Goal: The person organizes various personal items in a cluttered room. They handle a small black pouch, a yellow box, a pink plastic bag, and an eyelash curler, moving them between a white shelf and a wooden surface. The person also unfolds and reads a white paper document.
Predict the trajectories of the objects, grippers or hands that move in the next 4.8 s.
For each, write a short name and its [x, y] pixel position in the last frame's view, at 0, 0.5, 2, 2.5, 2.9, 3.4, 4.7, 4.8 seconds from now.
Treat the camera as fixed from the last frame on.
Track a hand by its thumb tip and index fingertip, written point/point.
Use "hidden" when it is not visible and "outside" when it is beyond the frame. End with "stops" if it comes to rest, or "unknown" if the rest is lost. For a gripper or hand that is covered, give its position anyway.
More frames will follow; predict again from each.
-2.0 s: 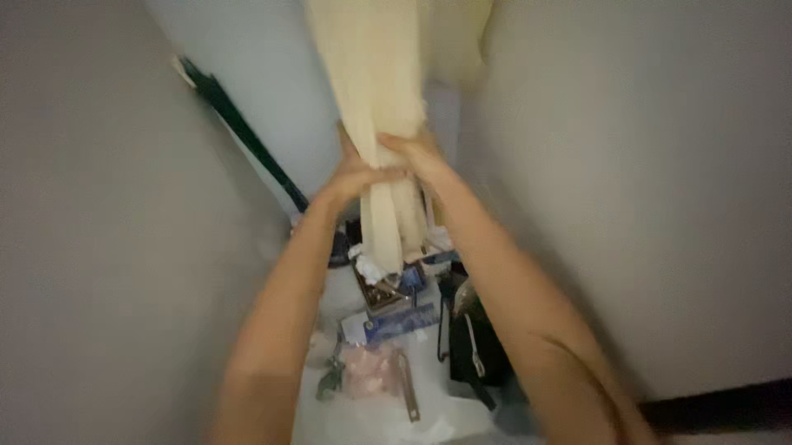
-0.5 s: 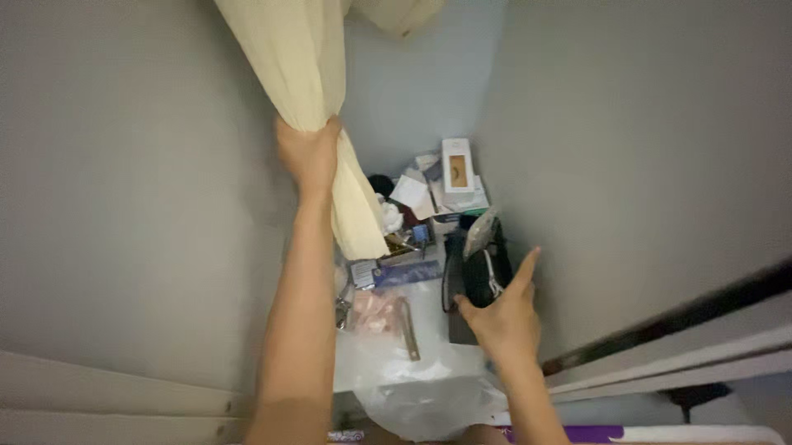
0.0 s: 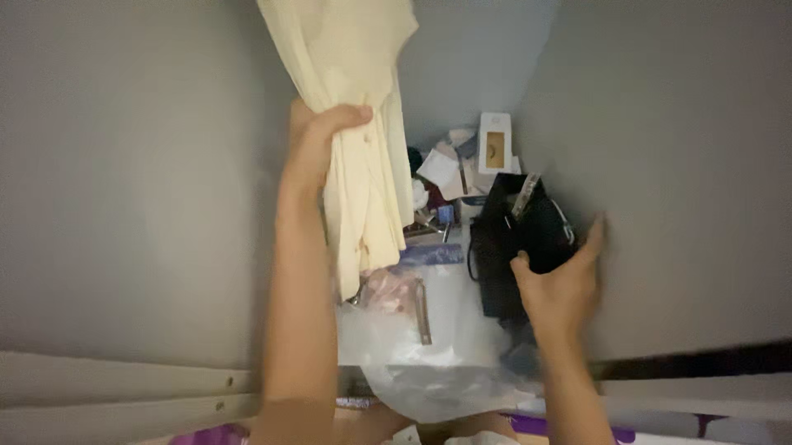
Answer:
cream hanging garment: [356, 111] [486, 181] [348, 107] [386, 90] [364, 63] hidden hidden hidden
small white and yellow box: [495, 143] hidden [496, 138] [485, 109] [456, 162] [165, 401] hidden hidden
left hand: [362, 107]/[345, 80] [483, 246]/[464, 206] [371, 147]/[328, 129] [427, 147]/[355, 140] [398, 147]/[374, 124] outside unknown
right hand: [520, 259]/[605, 219] [510, 272]/[511, 258] [457, 156]/[493, 132] [465, 136]/[504, 119] [486, 194]/[462, 157] [319, 380]/[281, 319] unknown

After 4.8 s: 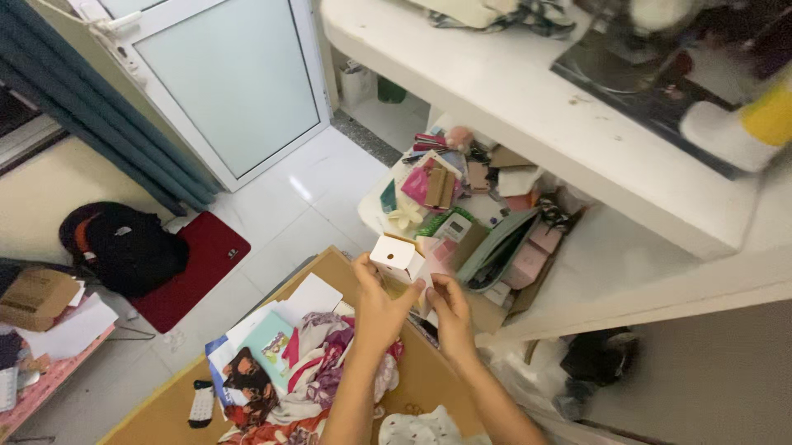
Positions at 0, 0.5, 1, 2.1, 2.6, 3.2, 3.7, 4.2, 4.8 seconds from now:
small white and yellow box: [400, 263] [258, 276] [223, 212] [339, 72] [379, 75] [441, 58] [451, 81] [456, 90] [464, 111]
white fabric pouch: [519, 180] [519, 180] [519, 180] [519, 180] [519, 180] [519, 180] [519, 180] [519, 180] [554, 158]
left hand: [420, 282]/[377, 253] [267, 298]/[232, 257] [238, 237]/[198, 187] [336, 89]/[324, 58] [372, 89]/[381, 57] [428, 71]/[452, 45] [438, 85]/[468, 66] [443, 101]/[468, 76] [450, 114]/[486, 100]
right hand: [433, 293]/[430, 280] [283, 305]/[286, 267] [236, 230]/[229, 195] [344, 85]/[352, 80] [390, 80]/[401, 70] [444, 65]/[451, 57] [452, 93]/[458, 90] [462, 101]/[471, 94] [539, 157]/[562, 162]

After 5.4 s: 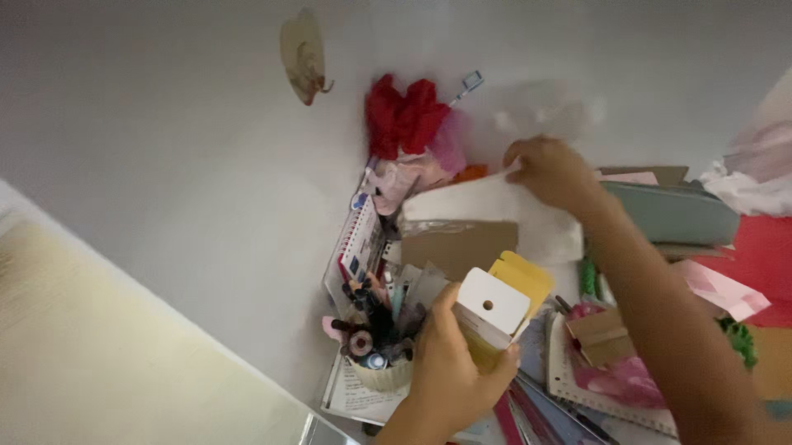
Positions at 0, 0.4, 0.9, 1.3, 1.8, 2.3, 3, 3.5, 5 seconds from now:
small white and yellow box: [493, 315] [505, 329] [500, 319] [489, 309] [490, 310] [494, 333] [429, 391] [437, 385] [436, 384]
white fabric pouch: [501, 210] [562, 150] [561, 155] [542, 191] [519, 236] stops
pink plastic bag: [448, 142] [448, 142] [448, 142] [467, 101] [516, 122] [553, 153] [570, 162] [567, 229] [648, 262]
small purple wrapper: hidden hidden hidden hidden hidden hidden [489, 311] [489, 311] [514, 281]
left hand: [512, 349]/[459, 281] [522, 363]/[476, 290] [517, 355]/[470, 280] [511, 344]/[460, 278] [514, 351]/[463, 279] [514, 375]/[468, 294] [453, 414]/[400, 376] [468, 408]/[391, 379] outside
right hand: [512, 177]/[511, 164] [613, 117]/[624, 104] [474, 170]/[477, 133] [482, 86]/[474, 84] [624, 19]/[606, 9] [615, 90]/[613, 88] [607, 144]/[627, 141] [580, 204]/[578, 192] [532, 304]/[532, 295]

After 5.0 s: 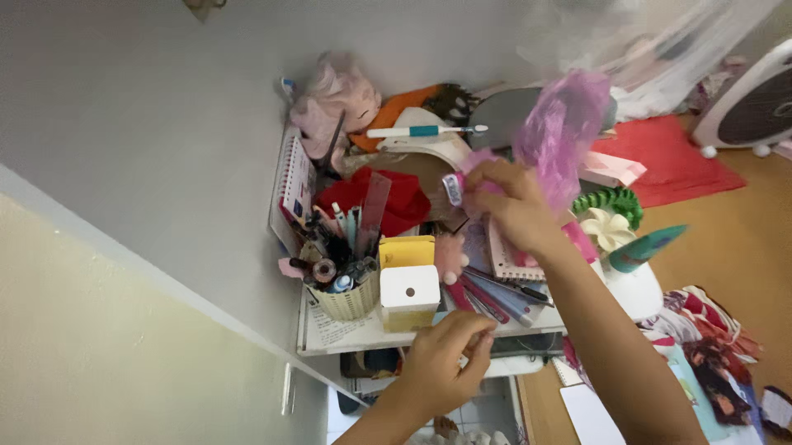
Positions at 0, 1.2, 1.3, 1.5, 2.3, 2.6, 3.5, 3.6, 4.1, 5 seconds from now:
pink plastic bag: [557, 142] [547, 144] [552, 179] [549, 277] outside outside outside outside [610, 444] [647, 405]
small purple wrapper: [453, 188] [488, 297] [479, 306] [482, 339] [351, 376] [470, 401] [544, 427] [565, 441] outside hidden
left hand: [487, 343]/[488, 324] [495, 303]/[496, 294] [485, 311]/[491, 299] [491, 345]/[497, 335] [348, 394]/[358, 394] [465, 419]/[475, 398] [542, 425]/[542, 422] [562, 432]/[563, 433] [573, 441]/[563, 435] [629, 429]/[634, 418]
right hand: [471, 204]/[470, 196] [586, 201]/[597, 181] [593, 225]/[603, 215] [596, 327]/[607, 327] outside outside outside/[602, 442] outside/[612, 440] outside/[661, 430] [670, 433]/[671, 402]

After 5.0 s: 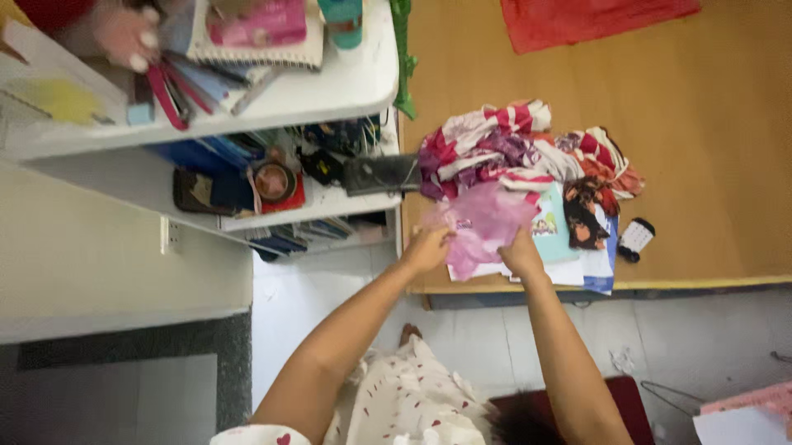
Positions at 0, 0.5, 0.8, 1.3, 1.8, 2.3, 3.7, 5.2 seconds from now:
pink plastic bag: [480, 226] [442, 246] stops
left hand: [447, 243]/[455, 235] [340, 159]/[354, 141] outside outside outside [203, 66]/[209, 37] [198, 27]/outside outside
right hand: [498, 249]/[508, 225] [387, 197]/[375, 177] [208, 77]/[195, 42] outside outside outside outside outside

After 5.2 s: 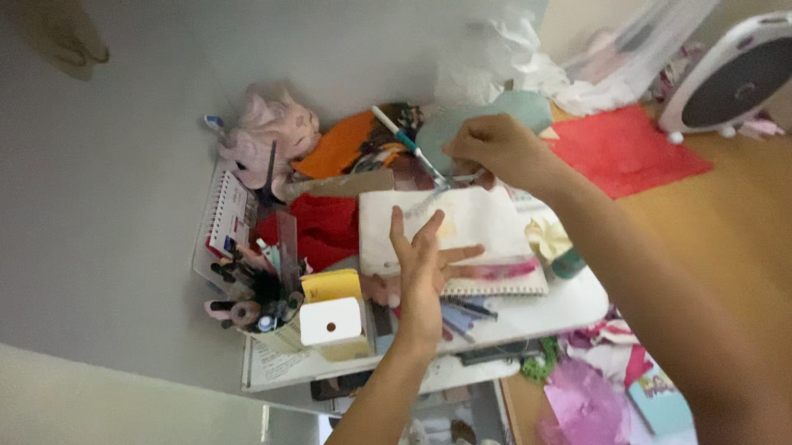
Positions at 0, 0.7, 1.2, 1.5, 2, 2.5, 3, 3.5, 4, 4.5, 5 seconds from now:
metal eyelash curler: [448, 185] [586, 340] [590, 374] [534, 374] [484, 368] [467, 361] [506, 394] [509, 395] [522, 404] [533, 416] [528, 407]
left hand: [424, 237]/[402, 212] [577, 365]/[554, 363] [572, 419]/[571, 424] [510, 392]/[526, 422] [515, 432]/[534, 415] [497, 402]/[502, 412] outside outside outside/[537, 440] outside/[536, 441] outside
right hand: [452, 145]/[460, 160] [615, 355]/[576, 321] [610, 371]/[566, 356] [611, 430]/[541, 353] [528, 439]/[495, 342] [504, 419]/[474, 346] [528, 338]/[507, 326] [537, 340]/[527, 330] [547, 347]/[537, 340] [555, 359]/[553, 356] [561, 355]/[525, 332]

